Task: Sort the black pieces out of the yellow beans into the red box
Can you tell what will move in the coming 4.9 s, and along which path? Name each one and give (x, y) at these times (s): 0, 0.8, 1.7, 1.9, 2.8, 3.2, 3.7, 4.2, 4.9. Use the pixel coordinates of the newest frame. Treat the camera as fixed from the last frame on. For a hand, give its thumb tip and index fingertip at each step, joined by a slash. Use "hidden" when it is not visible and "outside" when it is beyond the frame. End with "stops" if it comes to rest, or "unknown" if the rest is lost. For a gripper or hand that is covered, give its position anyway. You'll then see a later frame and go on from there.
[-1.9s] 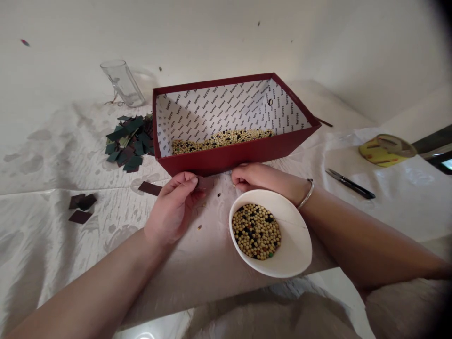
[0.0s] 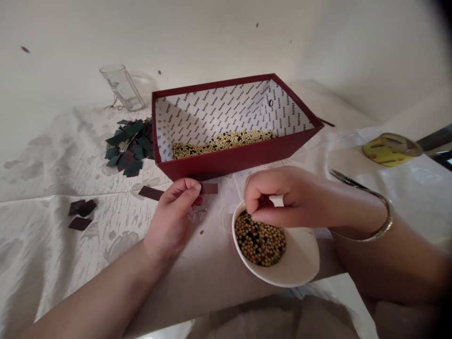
paper cup of beans: (275, 243) (275, 243) (275, 243) (275, 243) (275, 243) (275, 243) (275, 243) (275, 243) (264, 213)
dark brown rectangular strip: (208, 188) (216, 201) (219, 200) (218, 195) (220, 201) (221, 214) (220, 201) (213, 191) (206, 184)
left hand: (201, 185)/(200, 191) (215, 197)/(215, 203) (216, 197)/(216, 204) (210, 191)/(208, 197) (214, 196)/(215, 202) (223, 208)/(226, 208) (211, 195)/(211, 199) (205, 186)/(203, 191) (199, 183)/(193, 186)
right hand: (257, 211)/(260, 218) (223, 205)/(226, 210) (228, 201)/(231, 205) (245, 196)/(250, 204) (235, 206)/(233, 210) (226, 215)/(215, 211) (240, 202)/(227, 200) (242, 207)/(246, 207) (247, 178)/(251, 182)

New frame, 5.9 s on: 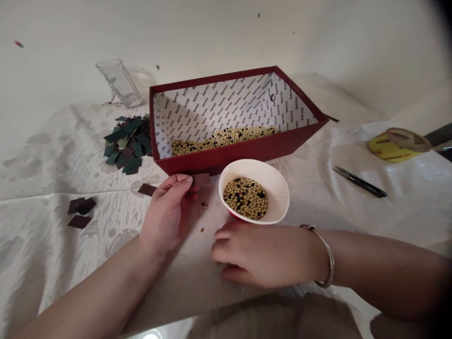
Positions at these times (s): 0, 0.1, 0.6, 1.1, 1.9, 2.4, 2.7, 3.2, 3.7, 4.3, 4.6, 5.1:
dark brown rectangular strip: (201, 180) (201, 180) (198, 180) (199, 182) (197, 181) (198, 181) (198, 182) (211, 195) (207, 210) (203, 213) (213, 210) (217, 202)
left hand: (193, 177)/(189, 179) (192, 178)/(189, 180) (190, 180)/(187, 182) (192, 180)/(189, 185) (190, 179)/(187, 183) (190, 179)/(188, 184) (191, 178)/(187, 183) (209, 191)/(205, 199) (210, 206)/(207, 213) (206, 208)/(202, 213) (211, 203)/(206, 209) (212, 195)/(209, 204)
right hand: (223, 280)/(229, 273) (216, 264)/(219, 253) (218, 222)/(207, 216) (215, 208)/(211, 208) (210, 231)/(206, 239) (201, 267)/(205, 266) (201, 272)/(204, 273) (209, 216)/(215, 215) (211, 215)/(217, 214) (211, 223)/(213, 219) (215, 248)/(220, 246) (238, 203)/(247, 206)

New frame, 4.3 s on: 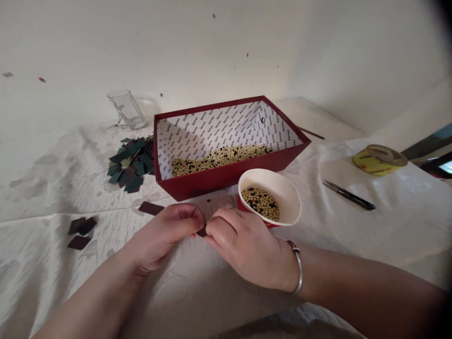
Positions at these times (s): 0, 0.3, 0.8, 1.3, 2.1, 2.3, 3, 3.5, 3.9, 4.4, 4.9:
dark brown rectangular strip: (202, 231) (211, 228) (215, 219) (221, 239) (219, 242) (219, 241) (221, 238) (215, 219) (213, 218) (197, 201) (197, 201)
left hand: (205, 225)/(201, 231) (210, 220)/(205, 226) (210, 213)/(207, 222) (226, 234)/(222, 241) (226, 232)/(221, 242) (225, 231)/(221, 242) (217, 225)/(217, 235) (210, 217)/(210, 225) (210, 214)/(214, 216) (189, 196)/(189, 203) (190, 197)/(189, 203)
right hand: (210, 240)/(212, 237) (213, 266)/(218, 263) (233, 221)/(242, 223) (227, 250)/(238, 256) (226, 244)/(238, 252) (225, 244)/(235, 252) (233, 228)/(240, 232) (254, 179)/(255, 179) (252, 181)/(252, 185) (227, 248)/(229, 246) (222, 226)/(209, 210)

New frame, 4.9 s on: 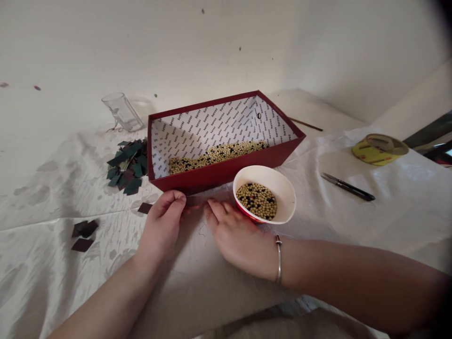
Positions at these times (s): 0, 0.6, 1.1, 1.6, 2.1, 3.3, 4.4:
dark brown rectangular strip: (194, 201) (196, 201) (205, 228) hidden hidden (213, 224) (220, 227)
left hand: (186, 197)/(185, 202) (191, 197)/(190, 203) (211, 217)/(206, 226) (210, 220)/(209, 228) (215, 236)/(211, 241) (210, 217)/(209, 224) (212, 222)/(210, 231)
right hand: (219, 224)/(207, 208) (220, 225)/(211, 228) (214, 227)/(209, 230) (215, 233)/(212, 234) (217, 243)/(214, 245) (245, 199)/(242, 194) (250, 148)/(249, 152)

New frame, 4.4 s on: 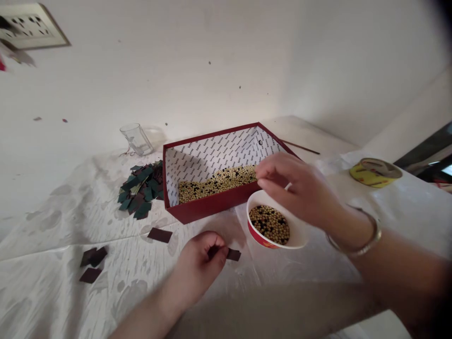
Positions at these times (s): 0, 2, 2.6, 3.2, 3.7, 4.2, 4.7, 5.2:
dark brown rectangular strip: (232, 254) (203, 219) (203, 220) (204, 221) (208, 225) (219, 239) (220, 251) (219, 236)
left hand: (224, 248)/(223, 259) (198, 220)/(195, 224) (199, 221)/(196, 224) (198, 221)/(198, 224) (203, 222)/(201, 229) (219, 234)/(215, 246) (224, 238)/(220, 252) (214, 231)/(210, 237)
right hand: (259, 179)/(259, 182) (218, 260)/(218, 279) (226, 235)/(218, 237) (224, 250)/(215, 226) (237, 243)/(231, 246) (226, 245)/(224, 251) (226, 244)/(225, 251) (291, 215)/(293, 219)

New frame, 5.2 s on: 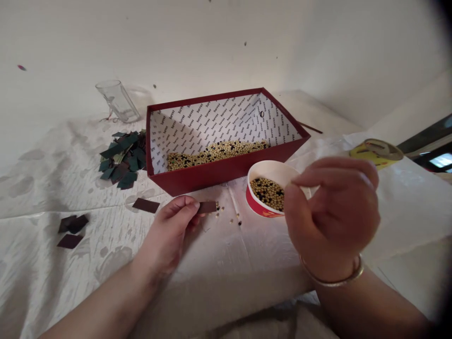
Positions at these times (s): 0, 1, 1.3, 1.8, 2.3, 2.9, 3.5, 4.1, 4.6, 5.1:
dark brown rectangular strip: (206, 207) (201, 201) (202, 202) (203, 203) (207, 214) (202, 204) (201, 201) (201, 201) (205, 213) (206, 219)
left hand: (200, 202)/(196, 209) (194, 199)/(190, 205) (196, 200)/(193, 207) (197, 200)/(194, 209) (207, 209)/(202, 221) (195, 201)/(191, 213) (193, 199)/(189, 206) (196, 200)/(191, 205) (205, 206)/(200, 217) (207, 210)/(202, 222)
right hand: (287, 184)/(291, 186) (222, 217)/(219, 222) (216, 221)/(216, 225) (213, 220)/(213, 224) (214, 216)/(215, 221) (219, 226)/(219, 234) (238, 216)/(235, 222) (215, 218)/(212, 223) (210, 216)/(209, 222) (211, 216)/(211, 225)

